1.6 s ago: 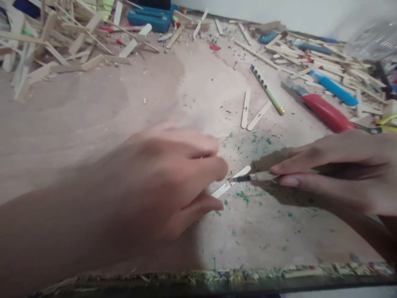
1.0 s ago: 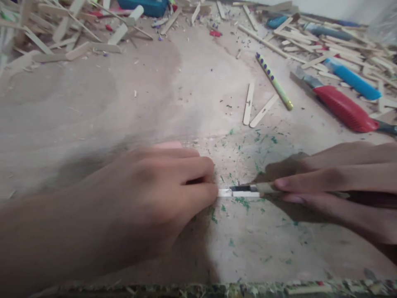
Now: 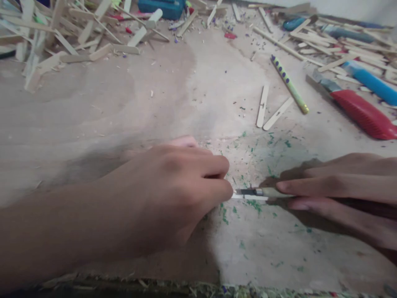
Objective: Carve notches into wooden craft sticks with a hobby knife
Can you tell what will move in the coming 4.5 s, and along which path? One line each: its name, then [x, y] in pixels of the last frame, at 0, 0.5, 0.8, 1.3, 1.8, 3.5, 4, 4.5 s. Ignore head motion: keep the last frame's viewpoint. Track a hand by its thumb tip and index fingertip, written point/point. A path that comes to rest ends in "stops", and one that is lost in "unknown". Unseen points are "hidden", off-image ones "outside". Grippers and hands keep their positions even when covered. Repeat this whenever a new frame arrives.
hobby knife with pale handle: [273, 192] [273, 194] [273, 194] [271, 195] [273, 200] [283, 198] [279, 200] [278, 196]
left hand: [208, 184]/[210, 205] [208, 185]/[213, 204] [208, 183]/[213, 207] [210, 185]/[216, 201] [212, 184]/[209, 204] [215, 185]/[214, 204] [208, 183]/[210, 208] [219, 185]/[215, 208]
right hand: [302, 198]/[274, 197] [300, 197]/[274, 198] [297, 196]/[273, 199] [300, 203]/[270, 201] [304, 206]/[273, 204] [315, 221]/[285, 196] [316, 226]/[281, 196] [295, 212]/[271, 191]

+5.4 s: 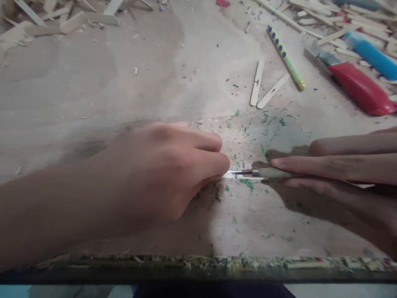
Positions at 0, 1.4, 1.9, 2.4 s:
notched wooden craft stick: [236, 175] [239, 175] [242, 175] [245, 186]
left hand: [211, 163]/[210, 185] [210, 159]/[219, 168] [212, 149]/[227, 158] [221, 161]/[218, 179]

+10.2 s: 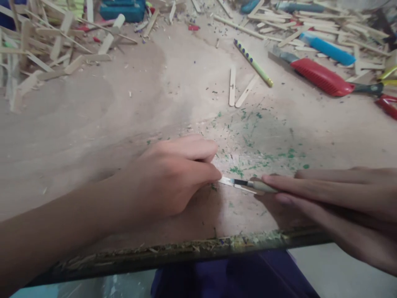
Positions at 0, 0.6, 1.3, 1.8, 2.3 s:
left hand: [206, 165]/[197, 191] [210, 166]/[195, 192] [210, 166]/[197, 192] [209, 166]/[207, 188] [209, 166]/[211, 185]
right hand: [290, 194]/[259, 187] [278, 193]/[246, 182] [279, 189]/[253, 182] [277, 190]/[251, 190] [279, 191]/[251, 185]

